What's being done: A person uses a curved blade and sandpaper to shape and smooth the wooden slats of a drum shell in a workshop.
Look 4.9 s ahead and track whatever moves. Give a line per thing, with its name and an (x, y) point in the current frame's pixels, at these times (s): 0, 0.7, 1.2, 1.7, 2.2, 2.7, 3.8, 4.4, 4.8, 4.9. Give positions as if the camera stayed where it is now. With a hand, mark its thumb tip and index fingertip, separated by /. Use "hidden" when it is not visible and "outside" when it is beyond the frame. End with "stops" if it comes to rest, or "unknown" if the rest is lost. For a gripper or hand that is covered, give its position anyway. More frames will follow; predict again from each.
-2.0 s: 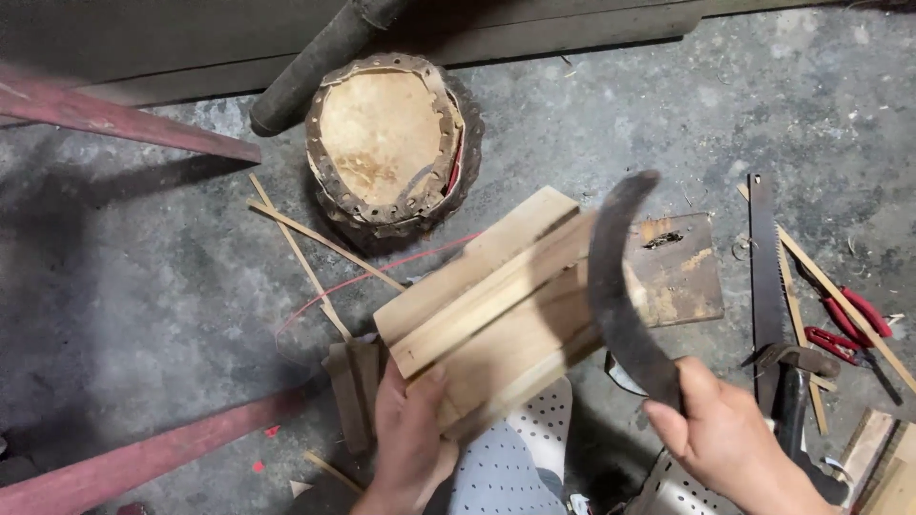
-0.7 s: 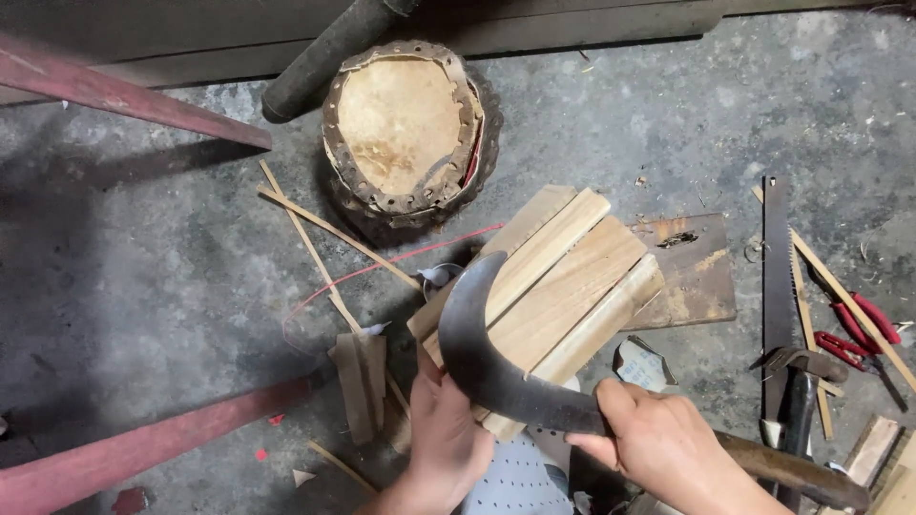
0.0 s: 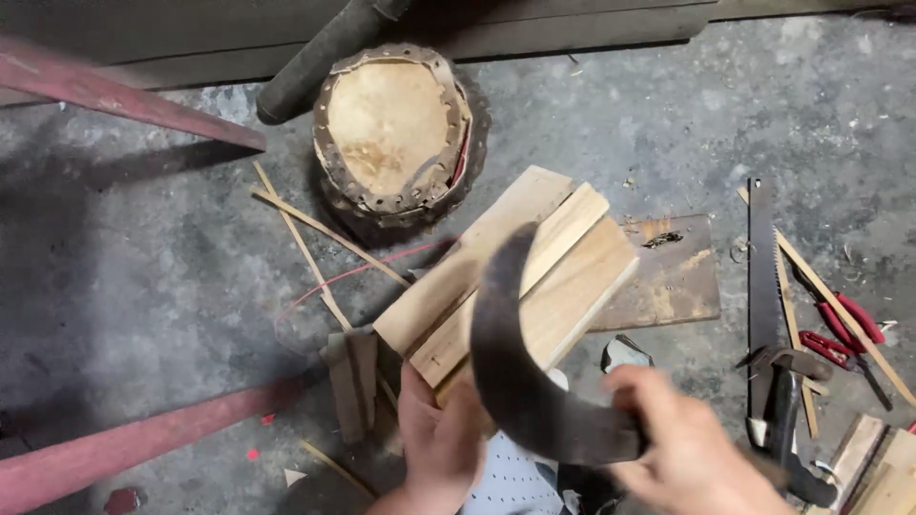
wooden slat drum shell: (494, 283) (521, 300) (494, 317) (500, 316) (499, 319) (500, 317) (511, 312) (528, 322) (488, 316) (500, 320)
curved billhook blade with wooden handle: (565, 426) (528, 411) (757, 301) (695, 334) (719, 333) (662, 343) (564, 412) (564, 399) (849, 324) (797, 382)
left hand: (468, 379)/(449, 329) (504, 373)/(465, 322) (460, 365)/(444, 326) (449, 361)/(430, 324) (446, 359)/(429, 322) (447, 357)/(432, 316) (453, 373)/(440, 330) (475, 368)/(461, 328) (431, 384)/(416, 339) (438, 381)/(422, 338)
right hand: (616, 457)/(618, 380) (581, 418)/(552, 398) (659, 364)/(657, 359) (665, 368)/(669, 365) (681, 367)/(693, 365) (648, 399)/(649, 379) (600, 444)/(613, 406) (610, 391)/(628, 383) (789, 356)/(794, 356) (755, 385)/(773, 362)

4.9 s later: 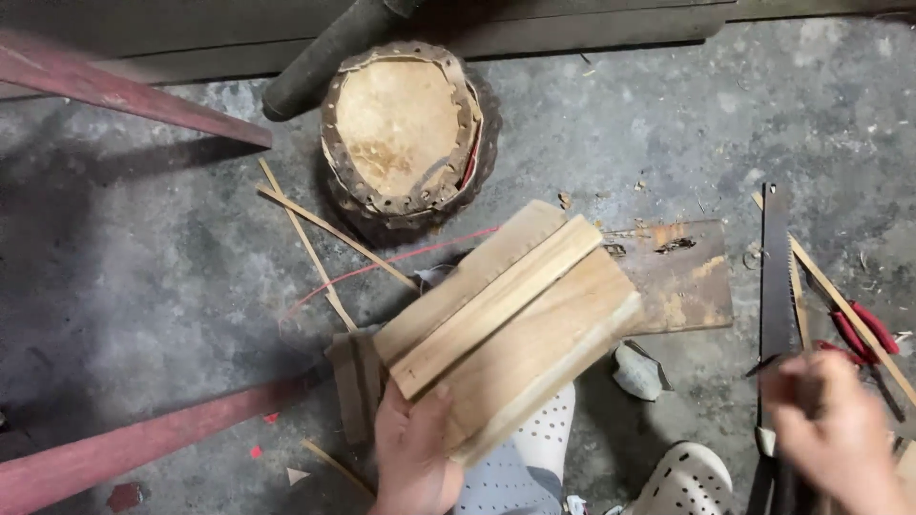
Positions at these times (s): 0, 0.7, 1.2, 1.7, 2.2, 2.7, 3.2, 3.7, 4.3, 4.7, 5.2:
wooden slat drum shell: (508, 326) (523, 323) (510, 328) (536, 325) (529, 332) (524, 344) (506, 336) (524, 293) (554, 292) (546, 294) (544, 291)
curved billhook blade with wooden handle: (810, 393) (554, 395) (702, 320) (568, 379) (582, 373) (602, 366) (568, 352) (626, 315) (648, 306) (634, 313) (605, 329)
left hand: (443, 389)/(427, 342) (462, 372)/(446, 334) (453, 371)/(437, 332) (469, 364)/(458, 328) (476, 371)/(466, 333) (486, 382)/(482, 342) (485, 360)/(470, 315) (556, 277)/(540, 279) (622, 357)/(577, 285) (622, 342)/(599, 264) (601, 328)/(566, 247)
right hand: (767, 395)/(786, 372) (593, 431)/(603, 395) (714, 353)/(722, 352) (609, 405)/(619, 387) (625, 378)/(635, 367) (640, 373)/(655, 358) (598, 398)/(590, 403) (625, 350)/(608, 334) (643, 331)/(657, 333) (641, 350)/(641, 340) (619, 363)/(629, 337)

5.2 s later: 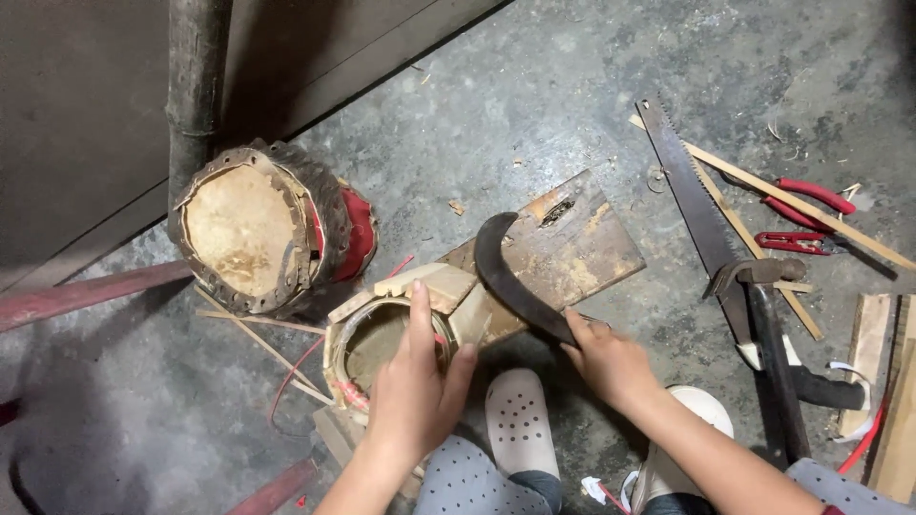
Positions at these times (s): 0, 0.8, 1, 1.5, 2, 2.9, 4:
curved billhook blade with wooden handle: (541, 315) (467, 327) (462, 325) (465, 328) (465, 326) (475, 317) (468, 313)
left hand: (467, 349)/(414, 283) (465, 348)/(412, 293) (466, 350)/(406, 296) (462, 342)/(409, 292) (460, 342)/(408, 294) (463, 349)/(412, 301) (465, 354)/(415, 303)
right hand: (562, 344)/(570, 312) (512, 370)/(503, 338) (505, 369)/(500, 352) (515, 365)/(505, 359) (515, 359)/(513, 375) (516, 340)/(514, 373) (513, 357)/(511, 354)

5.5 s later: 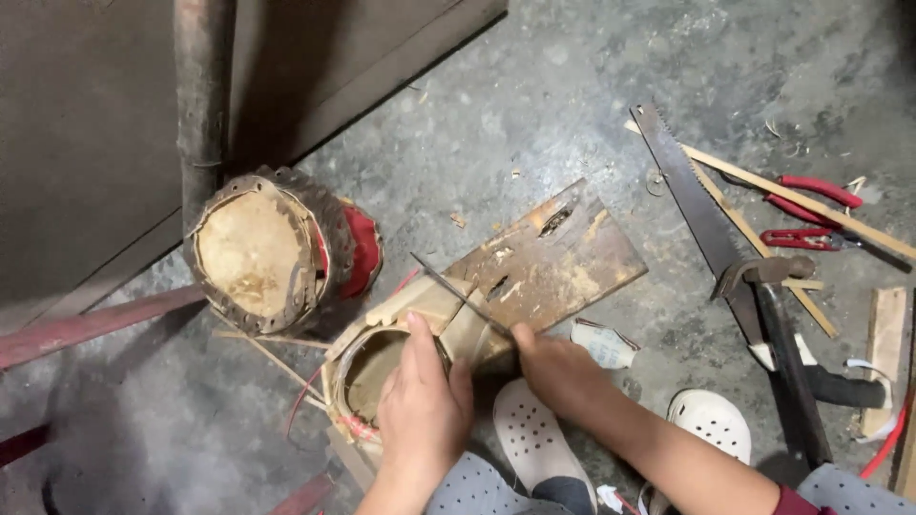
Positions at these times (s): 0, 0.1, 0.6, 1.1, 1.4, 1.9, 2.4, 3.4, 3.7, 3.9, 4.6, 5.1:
wooden slat drum shell: (401, 351) (399, 350) (396, 343) (395, 346) (407, 341) (398, 357) (419, 337) (423, 332) (422, 330) (423, 333) stops
curved billhook blade with wooden handle: (487, 318) (480, 321) (477, 315) (484, 308) (581, 278) (611, 295) stops
piece of red sandpaper with pale backing: (604, 343) (604, 343) (604, 343) (604, 343) (604, 343) (582, 324) (549, 329) (438, 353) (443, 358) (464, 337) (454, 356) (465, 303)
left hand: (461, 363)/(412, 313) (462, 362)/(411, 313) (460, 361)/(408, 310) (462, 360)/(407, 311) (450, 359)/(416, 331) (439, 327)/(452, 327) (408, 370)/(421, 336) (404, 376)/(420, 383) (394, 374)/(413, 381) (397, 377)/(421, 360) (404, 381)/(423, 364) (395, 377)/(420, 364)
right hand: (519, 357)/(522, 357) (519, 349)/(520, 361) (517, 357)/(524, 362) (522, 343)/(522, 342) (634, 318)/(610, 264) (581, 330)/(590, 328) (580, 343)/(563, 329) (480, 389)/(462, 356) (480, 392)/(461, 353) (486, 368)/(477, 332) (497, 397)/(471, 349) (481, 357)/(464, 325)

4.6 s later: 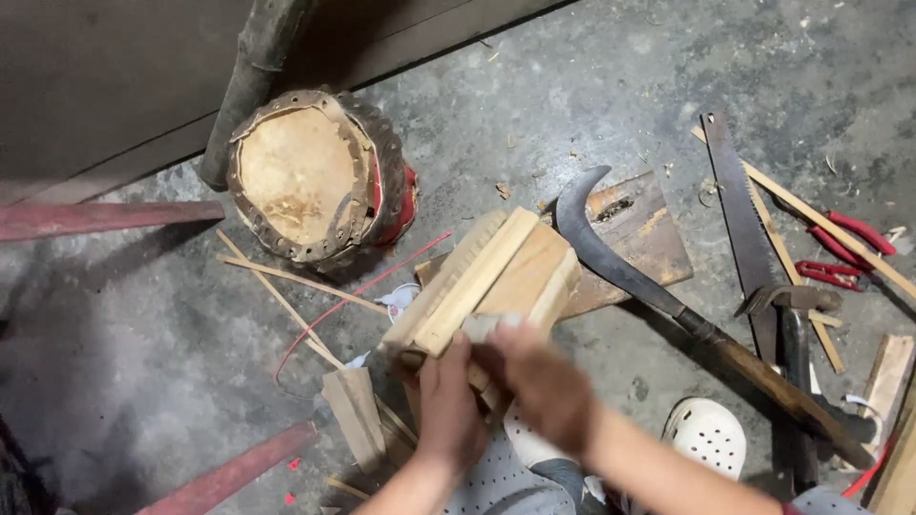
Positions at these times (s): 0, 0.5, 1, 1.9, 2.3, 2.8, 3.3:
piece of red sandpaper with pale backing: (490, 326) (533, 271) (530, 265) (472, 355) (637, 256) (593, 278) (580, 302)
left hand: (456, 338)/(470, 326) (447, 333)/(467, 325) (442, 338)/(461, 324) (428, 333)/(461, 319) (435, 332)/(451, 326) (440, 331)/(446, 336) (443, 331)/(449, 330)
right hand: (522, 375)/(504, 323) (530, 330)/(518, 294) (542, 315)/(526, 288) (504, 371)/(491, 346) (651, 255)/(644, 241) (617, 278)/(606, 254) (612, 294)/(600, 270)

